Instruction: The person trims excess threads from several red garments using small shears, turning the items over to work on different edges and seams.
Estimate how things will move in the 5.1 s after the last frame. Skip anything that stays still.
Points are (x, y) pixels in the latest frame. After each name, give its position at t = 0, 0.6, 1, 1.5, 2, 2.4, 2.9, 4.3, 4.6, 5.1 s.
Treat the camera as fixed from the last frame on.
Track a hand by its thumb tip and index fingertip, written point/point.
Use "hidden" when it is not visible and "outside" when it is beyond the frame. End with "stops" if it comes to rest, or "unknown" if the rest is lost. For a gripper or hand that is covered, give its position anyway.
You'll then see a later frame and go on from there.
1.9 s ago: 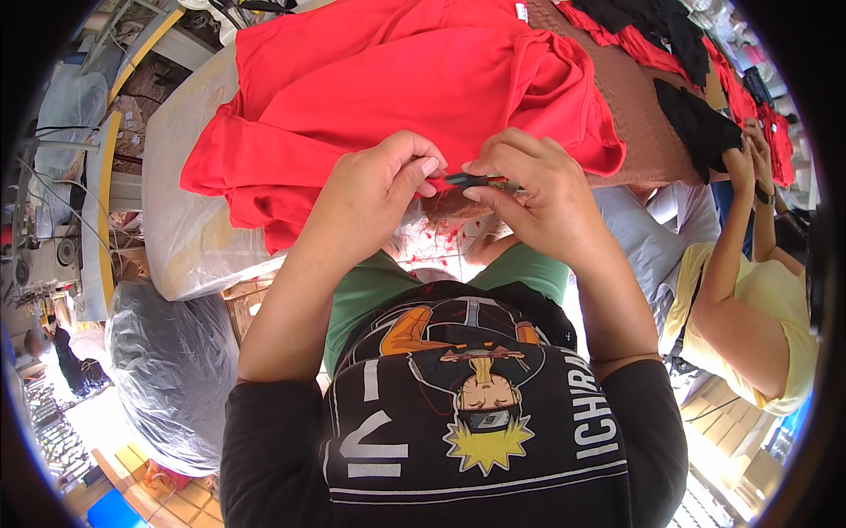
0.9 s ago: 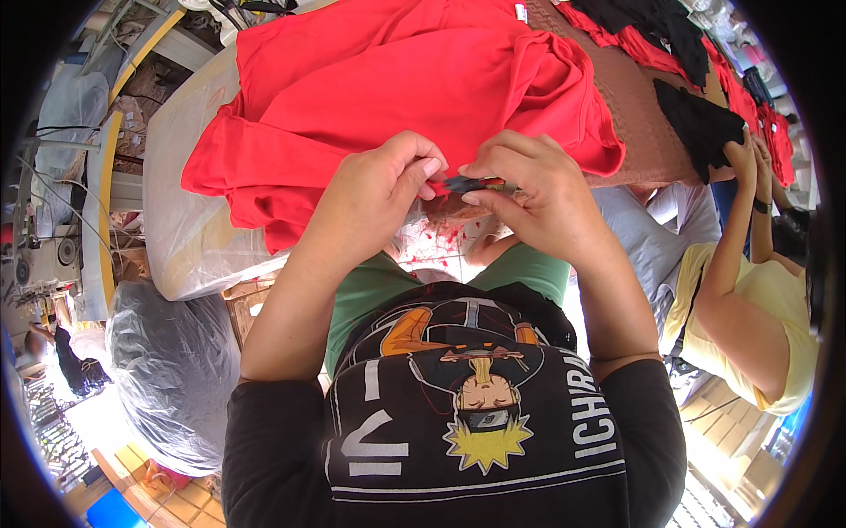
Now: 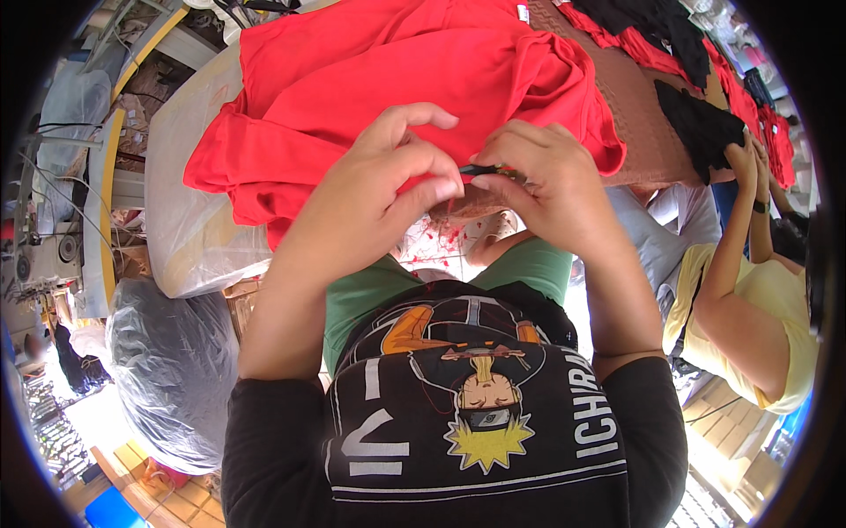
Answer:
small thread shears: (492, 172) (629, 87) (691, 124) (618, 135) (617, 126) stops
red t-shirt: (403, 95) (414, 101) (416, 102) (452, 82) (423, 113) (429, 119) (423, 114) (381, 91) (376, 81) (387, 98)
left hand: (450, 173)/(442, 182) (450, 172)/(453, 149) (272, 44)/(268, 31) outside (313, 139)/(288, 123) (324, 143)/(314, 118) (195, 115)/(220, 87) (263, 244)/(289, 210) (281, 113)/(286, 118) (298, 79)/(268, 83)
right hand: (486, 181)/(491, 162) (616, 99)/(616, 56) (684, 126)/(687, 114) (601, 140)/(613, 121) (604, 117)/(614, 116) (568, 129)/(583, 129) (625, 94)/(613, 104) (502, 90)/(514, 113) (469, 82)/(466, 86) (570, 18)/outside

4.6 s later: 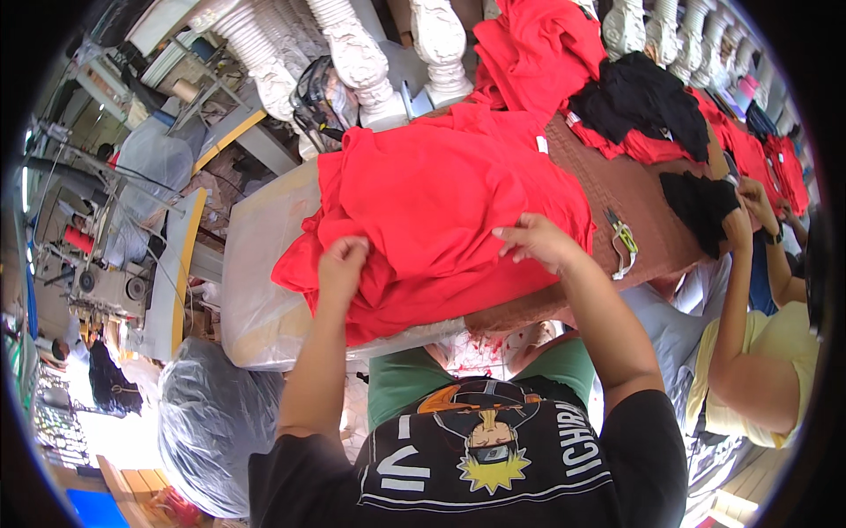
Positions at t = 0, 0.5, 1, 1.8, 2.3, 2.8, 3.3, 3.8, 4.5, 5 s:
red t-shirt: (430, 218) (440, 232) (427, 176) (380, 45) (422, 211) (303, 268) (231, 250) (268, 267) stops
red t-shirt: hidden hidden hidden (303, 288) (303, 288) (303, 288) (303, 288) (303, 288) (461, 229) (326, 231)
left hand: (357, 239)/(360, 243) (367, 207)/(341, 204) (271, 178)/(296, 160) (147, 137)/(170, 124) (255, 245)/(256, 226) (136, 304)/(126, 296) (210, 350)/(204, 341) (283, 320)/(283, 320) (440, 233)/(430, 222) (106, 269)/(111, 212)
right hand: (499, 221)/(498, 222) (563, 163)/(538, 149) (643, 115)/(607, 109) (662, 25)/(640, 21) (623, 154)/(619, 161) (423, 16)/(419, 20) (309, 109)/(309, 112) (474, 146)/(471, 135) (544, 257)/(537, 226) (590, 191)/(570, 152)

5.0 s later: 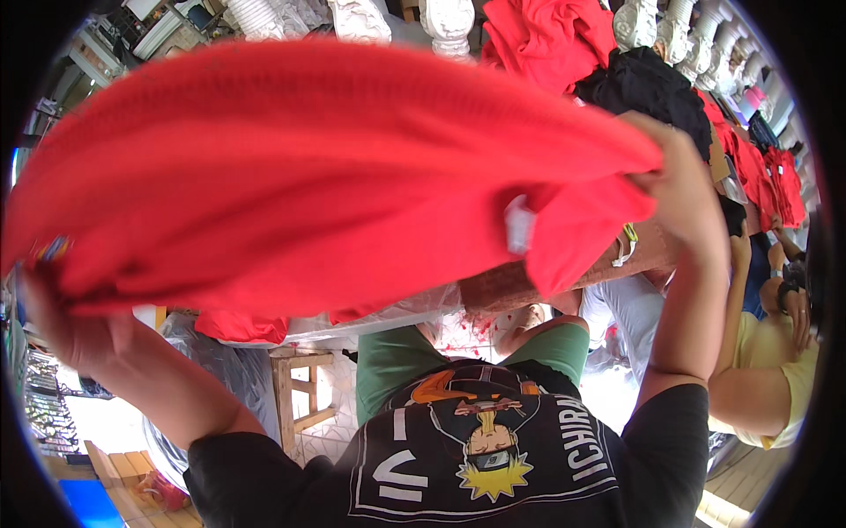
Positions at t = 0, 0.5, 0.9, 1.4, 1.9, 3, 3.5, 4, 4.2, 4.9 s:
small thread shears: (629, 234) (629, 234) (622, 221) (615, 208) (619, 209) (478, 265) (567, 267) (565, 247) (543, 256) (527, 266)
red t-shirt: (344, 178) (390, 14) (430, 193) (460, 204) (467, 202) (444, 166) (459, 196) (446, 222) stops

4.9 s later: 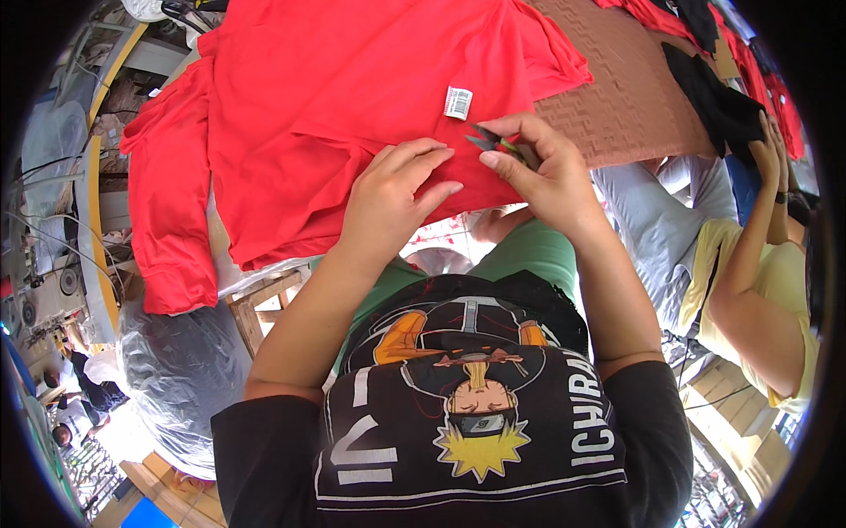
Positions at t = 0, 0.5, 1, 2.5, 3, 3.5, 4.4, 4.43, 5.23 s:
small thread shears: (502, 147) (495, 157) (495, 157) (479, 140) (490, 140) (464, 164) (528, 169) (519, 186) (573, 113)
red t-shirt: (370, 106) (373, 105) (374, 108) (371, 103) (370, 103) (366, 109) (369, 112) (371, 108) (401, 80)
left hand: (454, 189)/(446, 159) (469, 185)/(455, 153) (445, 159)/(437, 152) (426, 176)/(414, 166) (421, 174)/(415, 167) (422, 178)/(420, 168) (395, 206)/(407, 189) (396, 197)/(410, 174) (417, 100)/(409, 82)
right hand: (485, 155)/(490, 132) (477, 161)/(477, 149) (478, 162)/(478, 152) (462, 150)/(465, 132) (471, 150)/(472, 132) (465, 174)/(459, 155) (506, 184)/(516, 153) (505, 196)/(513, 165) (546, 118)/(558, 99)

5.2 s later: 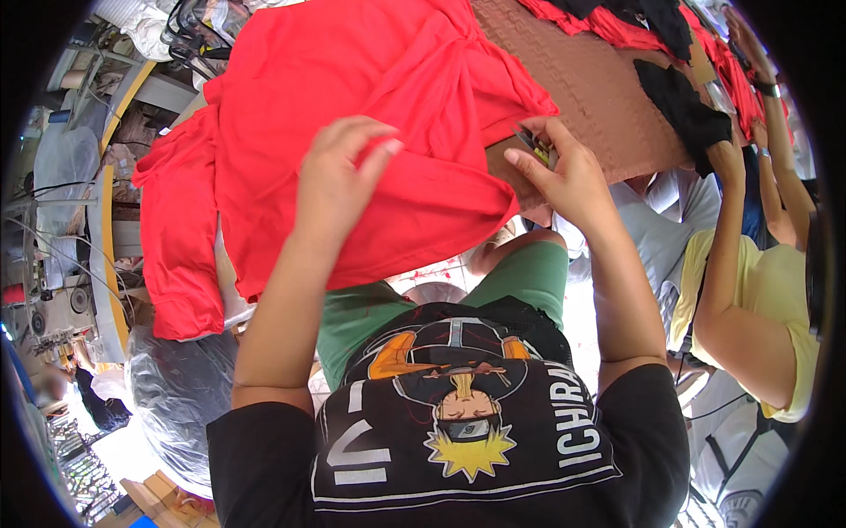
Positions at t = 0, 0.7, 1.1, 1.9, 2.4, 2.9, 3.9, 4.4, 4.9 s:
small thread shears: (537, 147) (493, 179) (472, 166) (455, 183) (497, 141) (489, 150) (459, 168) (670, 94) (466, 146)
red t-shirt: (377, 132) (363, 139) (358, 136) (355, 138) (343, 155) (343, 155) (355, 149) (417, 105) (404, 117)
left hand: (393, 149)/(385, 133) (420, 173)/(425, 175) (425, 184)/(417, 168) (412, 169)/(406, 165) (324, 210)/(335, 225) (384, 300)/(381, 290) (338, 209)/(311, 179) (361, 93)/(369, 82) (419, 206)/(417, 189)
right hand: (511, 155)/(524, 134) (475, 190)/(479, 170) (457, 180)/(458, 158) (444, 190)/(444, 176) (472, 152)/(476, 128) (469, 163)/(471, 136) (441, 178)/(447, 150) (679, 101)/(685, 84) (462, 170)/(454, 142)

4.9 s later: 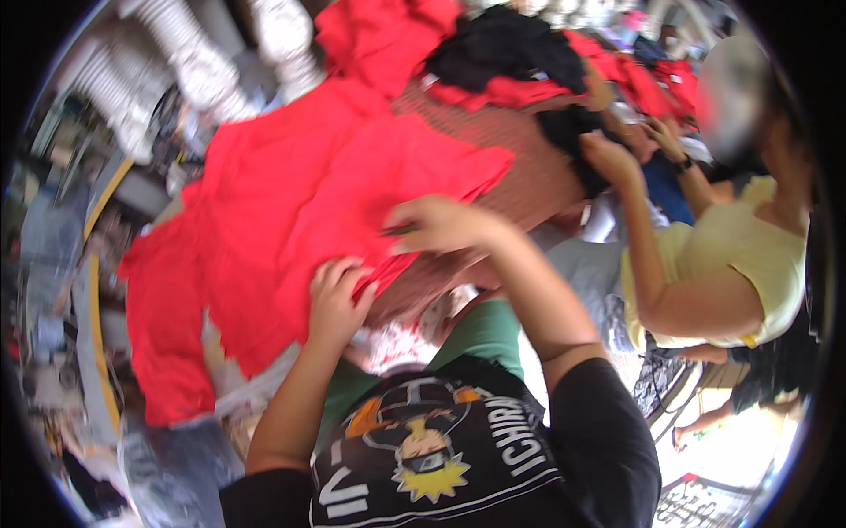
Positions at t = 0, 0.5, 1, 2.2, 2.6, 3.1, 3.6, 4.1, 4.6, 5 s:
small thread shears: (402, 228) (380, 188) (380, 188) (380, 188) (371, 184) (460, 181) (428, 204) (446, 130) (414, 198) (383, 237)
red t-shirt: (350, 211) (331, 213) (331, 213) (331, 213) (331, 213) (331, 213) (316, 221) (321, 206) (329, 219) (334, 225)
left hand: (372, 284)/(368, 270) (377, 283)/(373, 268) (374, 297)/(372, 278) (373, 311)/(374, 287) (372, 291)/(372, 273) outside (537, 483)/(557, 459) (295, 305)/(284, 270) (354, 268)/(347, 253) (359, 264)/(352, 253)
right hand: (400, 248)/(391, 227) (453, 324)/(454, 318) (547, 326)/(554, 329) (581, 293)/(585, 291) (383, 202)/(384, 196) (467, 185)/(457, 173) (415, 226)/(417, 209) (443, 137)/(430, 128) (400, 207)/(390, 193) (376, 250)/(375, 232)

